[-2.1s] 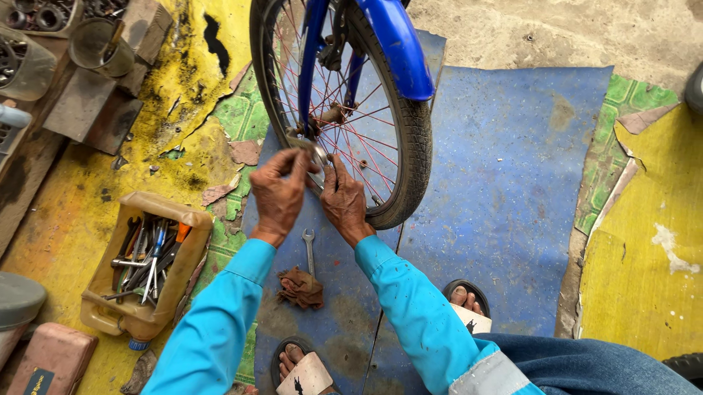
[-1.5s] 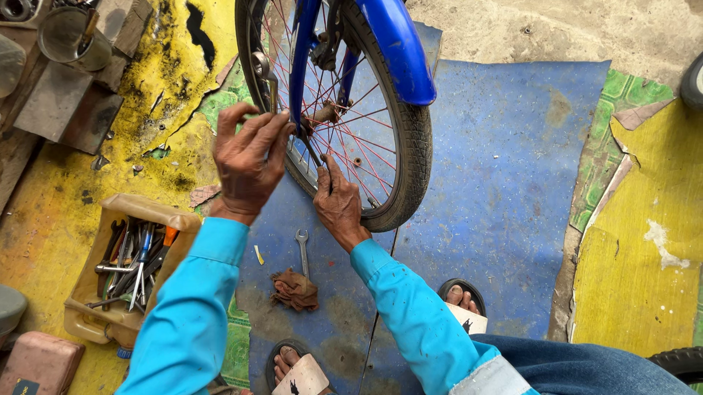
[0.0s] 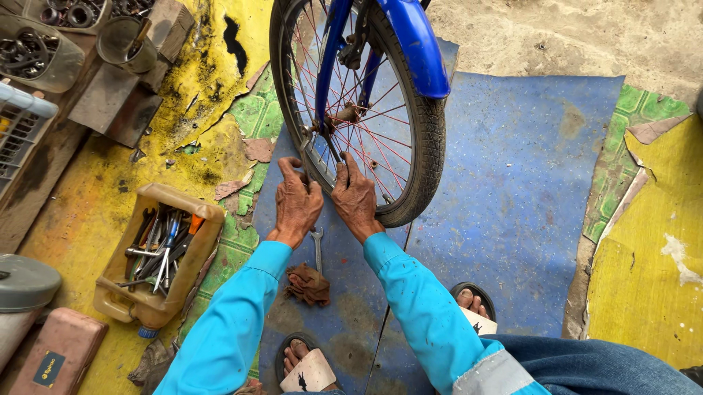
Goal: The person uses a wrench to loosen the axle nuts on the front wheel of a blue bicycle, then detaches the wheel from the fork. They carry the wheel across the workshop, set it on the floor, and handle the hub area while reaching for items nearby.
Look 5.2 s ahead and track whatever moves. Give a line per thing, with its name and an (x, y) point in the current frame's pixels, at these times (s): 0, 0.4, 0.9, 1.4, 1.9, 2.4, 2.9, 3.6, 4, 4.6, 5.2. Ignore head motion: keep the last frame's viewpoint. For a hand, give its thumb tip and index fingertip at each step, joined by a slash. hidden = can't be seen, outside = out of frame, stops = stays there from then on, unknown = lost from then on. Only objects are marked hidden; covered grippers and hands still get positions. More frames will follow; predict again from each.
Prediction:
silver offset ring wrench: (304, 176) (326, 179) (320, 132) (271, 72) (270, 128) (296, 172) (321, 181) (300, 97) (263, 70) (286, 150) (310, 189)
left hand: (312, 181)/(299, 163) (321, 171)/(317, 160) (326, 141)/(317, 120) (288, 74)/(260, 64) (274, 112)/(271, 107) (289, 164)/(286, 168) (312, 178)/(307, 175) (301, 130)/(299, 107) (279, 104)/(277, 86) (280, 149)/(275, 142) (301, 182)/(303, 174)

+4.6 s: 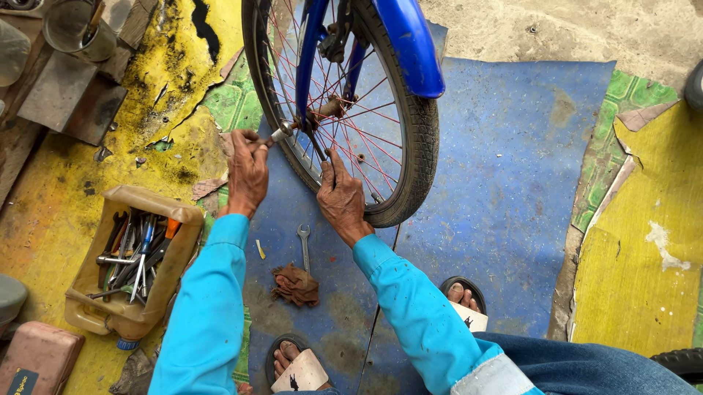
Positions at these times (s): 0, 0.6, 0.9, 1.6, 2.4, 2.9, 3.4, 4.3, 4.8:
silver offset ring wrench: (266, 143) (294, 185) (306, 175) (245, 57) (278, 169) (306, 164) (233, 63) (306, 165) (258, 67)
left hand: (260, 142)/(254, 135) (284, 177)/(285, 168) (308, 175)/(301, 165) (260, 81)/(255, 59) (275, 174)/(270, 165) (309, 171)/(298, 160) (261, 103)/(255, 94) (293, 152)/(274, 137) (269, 76)/(250, 73)

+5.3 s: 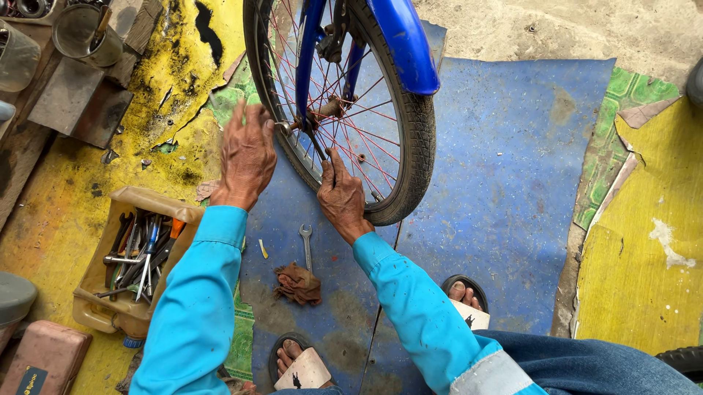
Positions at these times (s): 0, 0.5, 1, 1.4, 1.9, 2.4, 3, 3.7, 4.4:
silver offset ring wrench: (257, 124) (297, 183) (267, 79) (244, 108) (298, 186) (266, 76) (286, 180) (251, 65) (296, 186)
left hand: (270, 121)/(263, 110) (282, 152)/(276, 144) (269, 121)/(267, 112) (250, 130)/(257, 113) (293, 164)/(277, 150) (279, 132)/(262, 115) (270, 148)/(266, 139) (268, 121)/(263, 107) (283, 144)/(281, 142)

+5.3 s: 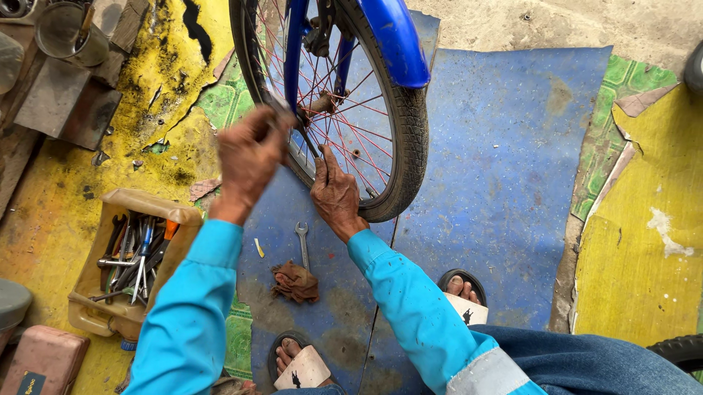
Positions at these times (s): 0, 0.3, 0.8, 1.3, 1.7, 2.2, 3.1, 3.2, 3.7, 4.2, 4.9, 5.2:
silver offset ring wrench: hidden (212, 69) (253, 146) (269, 190) (274, 181) (250, 164) (238, 174) (243, 181) (259, 226) (259, 219) stops
dark combination wrench: (313, 148) (314, 150) (314, 149) (313, 147) (313, 148) (312, 148) (312, 147) (313, 149) (316, 151) (312, 220) (339, 229) (339, 229)
left hand: (285, 118)/(285, 113) (250, 74)/(245, 87) (262, 134)/(258, 162) (282, 135)/(284, 151) (267, 131)/(269, 144) (274, 114)/(279, 138) (264, 112)/(278, 140) (266, 123)/(277, 148) (285, 191)/(274, 196) (277, 156)/(273, 168) (287, 79)/(304, 96) (283, 84)/(283, 101)
right hand: (319, 161)/(323, 146) (320, 161)/(326, 145) (321, 163)/(327, 146) (319, 158)/(325, 144) (318, 160)/(323, 145) (319, 159)/(326, 143) (319, 158)/(326, 142) (320, 159)/(326, 142) (327, 163)/(330, 145) (322, 219)/(330, 221) (426, 98)/(437, 104) (376, 62)/(382, 65)

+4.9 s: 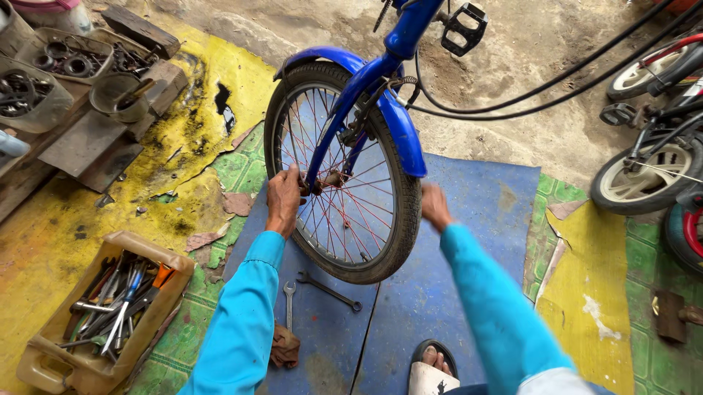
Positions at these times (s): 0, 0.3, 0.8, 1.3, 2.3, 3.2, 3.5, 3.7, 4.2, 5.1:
left hand: (295, 161)/(305, 175) (289, 164)/(285, 177) (278, 177)/(276, 184) (279, 178)/(277, 182) (282, 180)/(278, 184) (277, 185)/(268, 186) (274, 186)/(272, 187) (276, 186)/(271, 189) (289, 183)/(278, 181) (292, 150)/(276, 141)
right hand: (404, 189)/(412, 195) (367, 157)/(371, 160) (332, 176)/(332, 175) (335, 179)/(334, 173) (339, 189)/(336, 173) (349, 198)/(346, 185) (360, 231)/(355, 216) (361, 222)/(355, 210) (417, 181)/(386, 187) (382, 198)/(379, 199)

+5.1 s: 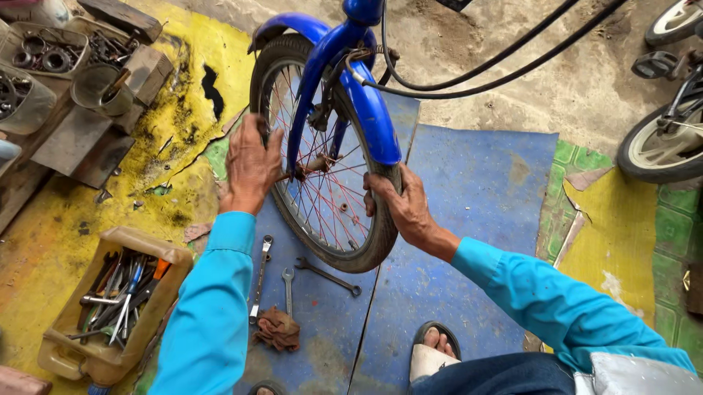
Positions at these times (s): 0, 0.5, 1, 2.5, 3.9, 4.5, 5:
left hand: (280, 131)/(263, 123) (335, 103)/(307, 61) (338, 66)/(333, 59) (331, 61)/(327, 55) (335, 47)/(328, 51) (337, 80)/(333, 62) (346, 66)/(337, 55)
right hand: (373, 179)/(372, 179) (413, 117)/(391, 115) (360, 71)/(367, 42) (323, 65)/(359, 55) (348, 64)/(347, 56) (335, 83)/(350, 46) (347, 55)/(343, 46)

